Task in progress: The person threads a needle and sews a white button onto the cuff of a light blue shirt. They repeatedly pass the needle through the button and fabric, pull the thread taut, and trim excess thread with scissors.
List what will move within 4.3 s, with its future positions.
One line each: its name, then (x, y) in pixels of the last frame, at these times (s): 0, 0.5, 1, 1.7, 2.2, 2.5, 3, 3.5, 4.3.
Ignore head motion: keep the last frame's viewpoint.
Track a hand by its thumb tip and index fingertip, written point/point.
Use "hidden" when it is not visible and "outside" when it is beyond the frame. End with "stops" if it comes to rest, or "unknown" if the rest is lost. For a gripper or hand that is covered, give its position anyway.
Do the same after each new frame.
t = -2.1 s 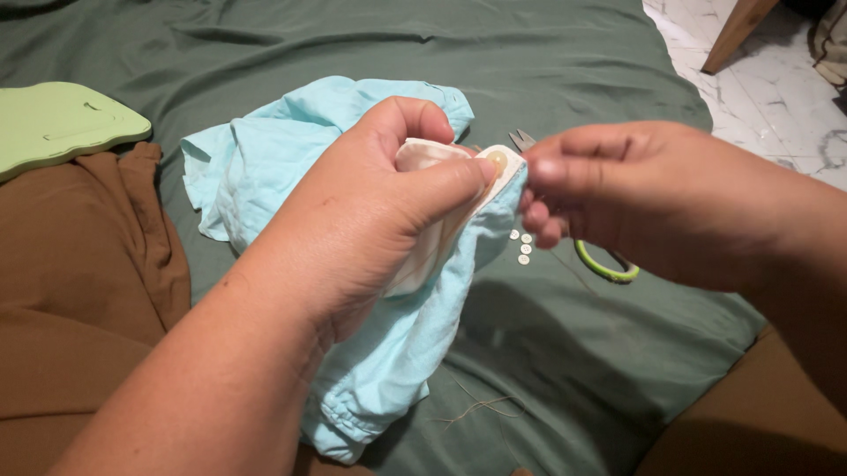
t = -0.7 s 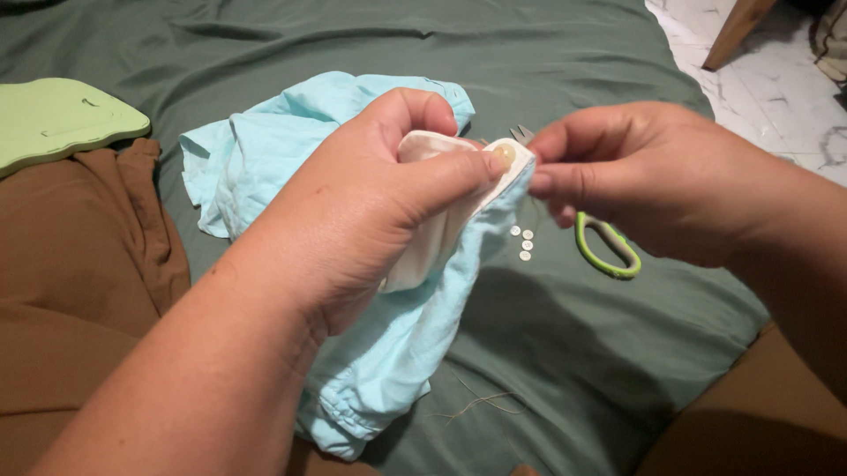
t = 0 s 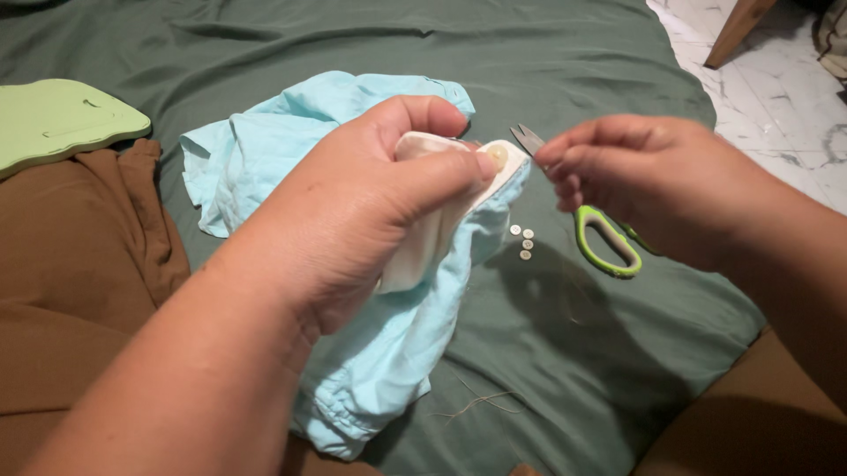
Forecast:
cream button: (496, 157) (530, 187) (510, 165) (518, 158) (525, 153) (523, 160) (520, 157) (529, 150) (533, 154)
needle with tan thread: (569, 291) (544, 291) (543, 315) (509, 291) (501, 285) (493, 287) (493, 284) (499, 286) (497, 291)
left hand: (476, 163)/(470, 127) (516, 193)/(502, 125) (499, 165)/(473, 118) (511, 165)/(529, 133) (524, 155)/(531, 133) (520, 163)/(530, 140) (519, 160)/(526, 138) (521, 153)/(533, 134) (531, 162)/(524, 142)
right hand: (571, 157)/(546, 166) (582, 139)/(577, 102) (547, 177)/(512, 161) (538, 171)/(510, 178) (548, 169)/(512, 172) (543, 162)/(518, 168) (544, 165)/(516, 165) (557, 160)/(524, 164) (561, 161)/(528, 165)

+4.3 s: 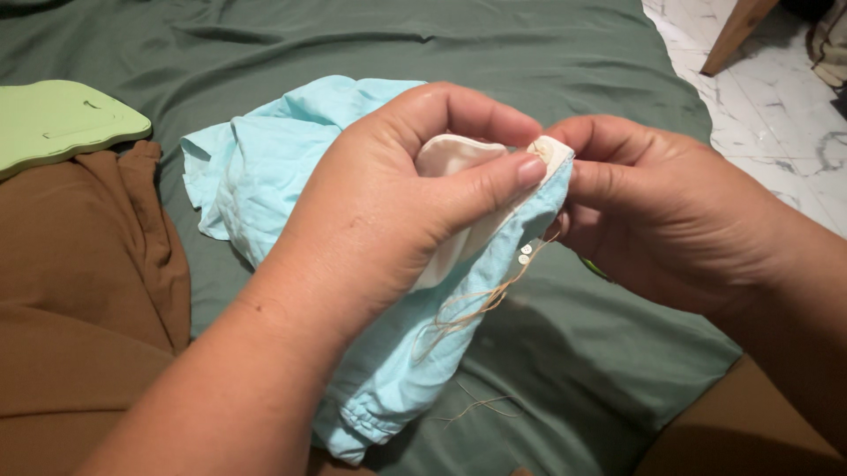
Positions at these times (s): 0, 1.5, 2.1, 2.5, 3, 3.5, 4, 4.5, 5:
light blue shirt: (417, 317) (407, 317) (398, 318) (400, 314) (400, 327) (401, 326) (409, 327) (403, 324) (392, 316)
cream button: (540, 155) (514, 139) (501, 134) (490, 134) hidden hidden hidden (474, 173) (464, 167)
needle with tan thread: (500, 291) (492, 278) (487, 267) (508, 283) (498, 320) (504, 319) (509, 327) (486, 247) (477, 224)
left hand: (538, 163)/(531, 142) (510, 145)/(508, 118) (497, 139)/(498, 108) (494, 138)/(492, 111) (511, 192)/(498, 160) (511, 180)/(511, 154) (501, 179)/(505, 161) (474, 184)/(489, 161) (468, 170)/(481, 148)
right hand: (566, 162)/(533, 165) (556, 160)/(535, 157) (567, 164)/(540, 132) (575, 206)/(539, 181) (514, 183)/(502, 172) (547, 137)/(546, 132) (530, 168)/(514, 157) outside/(659, 16) (572, 206)/(579, 205)

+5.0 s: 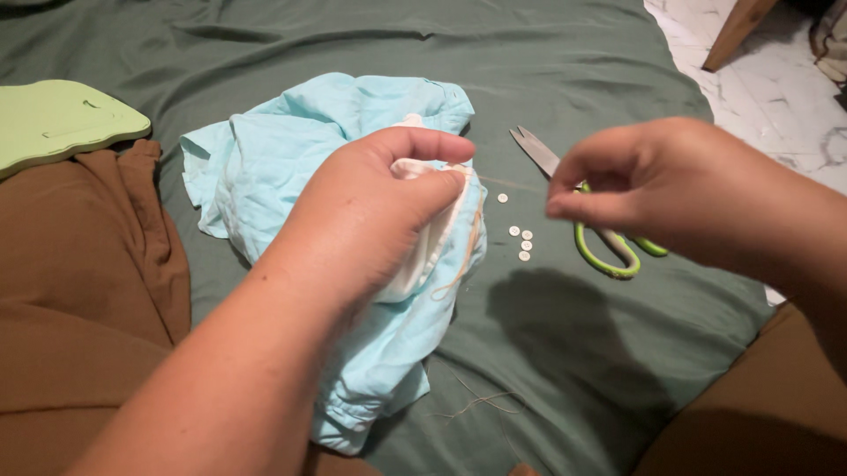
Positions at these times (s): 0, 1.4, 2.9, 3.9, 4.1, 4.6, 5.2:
cream button: (461, 172) (457, 170) (444, 163) (462, 155) (469, 157) (483, 157) (487, 163)
needle with tan thread: (475, 227) (500, 161) (513, 178) (517, 288) (501, 218) (507, 242) (472, 322)
left hand: (463, 175)/(477, 153) (456, 176)/(465, 161) (445, 171)/(449, 155) (460, 160)/(462, 141) (472, 162)/(469, 144) (482, 156)/(470, 130) (485, 165)/(485, 149)
right hand: (569, 209)/(576, 208) (615, 148)/(618, 139) (571, 192)/(564, 197) (580, 161)/(555, 155) (565, 164)/(546, 163) (512, 171)/(525, 185) (512, 179)/(528, 186)

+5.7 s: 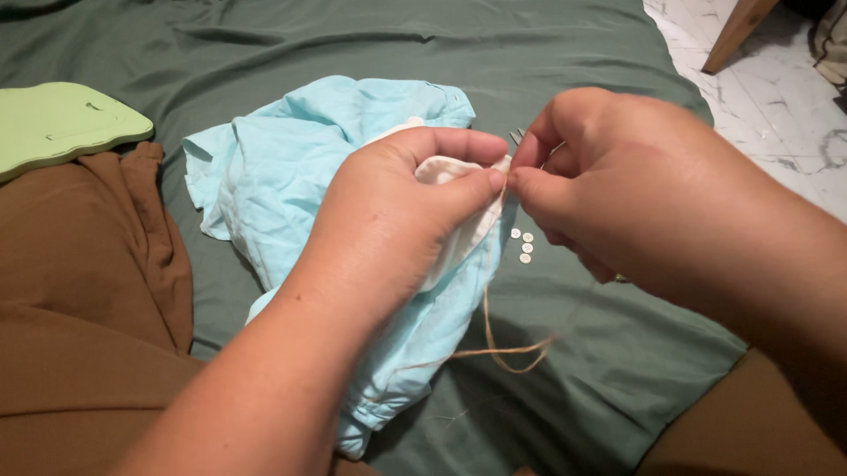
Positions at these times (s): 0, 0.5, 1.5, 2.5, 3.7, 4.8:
cream button: (500, 172) (519, 175) (508, 174) (527, 188) (515, 175) (511, 166)
needle with tan thread: (490, 337) (472, 271) (522, 180) (445, 325) (449, 294) (448, 312)
left hand: (501, 173)/(498, 159) (504, 175)/(494, 150) (493, 176)/(470, 154) (523, 187)/(480, 162) (497, 171)/(471, 151) (488, 161)/(468, 142)
right hand: (516, 183)/(535, 179) (560, 140)/(525, 148) (542, 191)/(528, 165) (538, 159)/(517, 184) (560, 179)/(518, 189) (531, 197)/(518, 193)

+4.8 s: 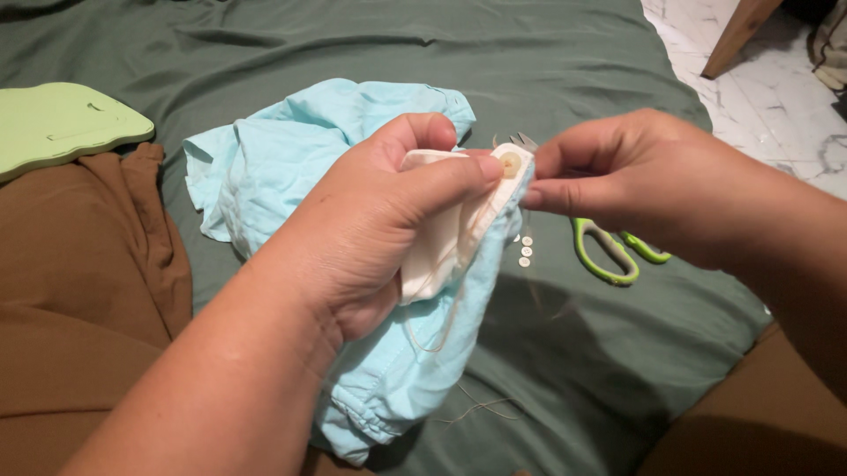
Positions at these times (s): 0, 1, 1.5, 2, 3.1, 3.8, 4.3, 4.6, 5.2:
needle with tan thread: (447, 311) hidden hidden (542, 329) (498, 315) (509, 330) (501, 317) (501, 319) (515, 316)
right hand: (530, 196)/(517, 192) (522, 190)/(502, 186) (539, 233)/(530, 232) (531, 212)/(528, 218) (542, 224)/(532, 245) (565, 163)/(544, 156) (534, 178)/(515, 177) stops

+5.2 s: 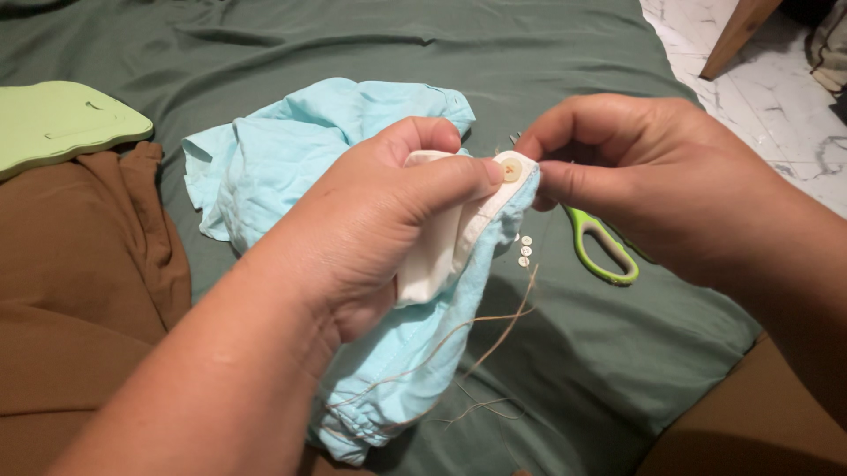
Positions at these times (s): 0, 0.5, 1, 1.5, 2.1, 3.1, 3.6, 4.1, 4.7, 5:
cream button: (510, 171) (511, 165) (516, 171) (492, 180) (468, 190) (472, 185) (477, 185) (470, 176) (484, 180) (473, 173)
needle with tan thread: (513, 315) (499, 318) (514, 291) (505, 326) (466, 292) (476, 267) (478, 275) (478, 244) (492, 253) (495, 210)
left hand: (492, 165)/(480, 148) (491, 164)/(481, 154) (497, 171)/(484, 149) (485, 179)/(475, 166) (455, 185)/(446, 183) (465, 182)/(449, 172) (472, 185)/(449, 172) (461, 175)/(443, 166) (476, 172)/(457, 163) (461, 176)/(442, 160)
right hand: (539, 175)/(517, 175) (525, 171)/(506, 173) (532, 176)/(512, 167) (517, 203)/(513, 180) (612, 81)/(591, 98) (541, 179)/(548, 182) (497, 203)/(511, 193) (560, 184)/(564, 197) (516, 192)/(521, 194) (575, 181)/(580, 187)

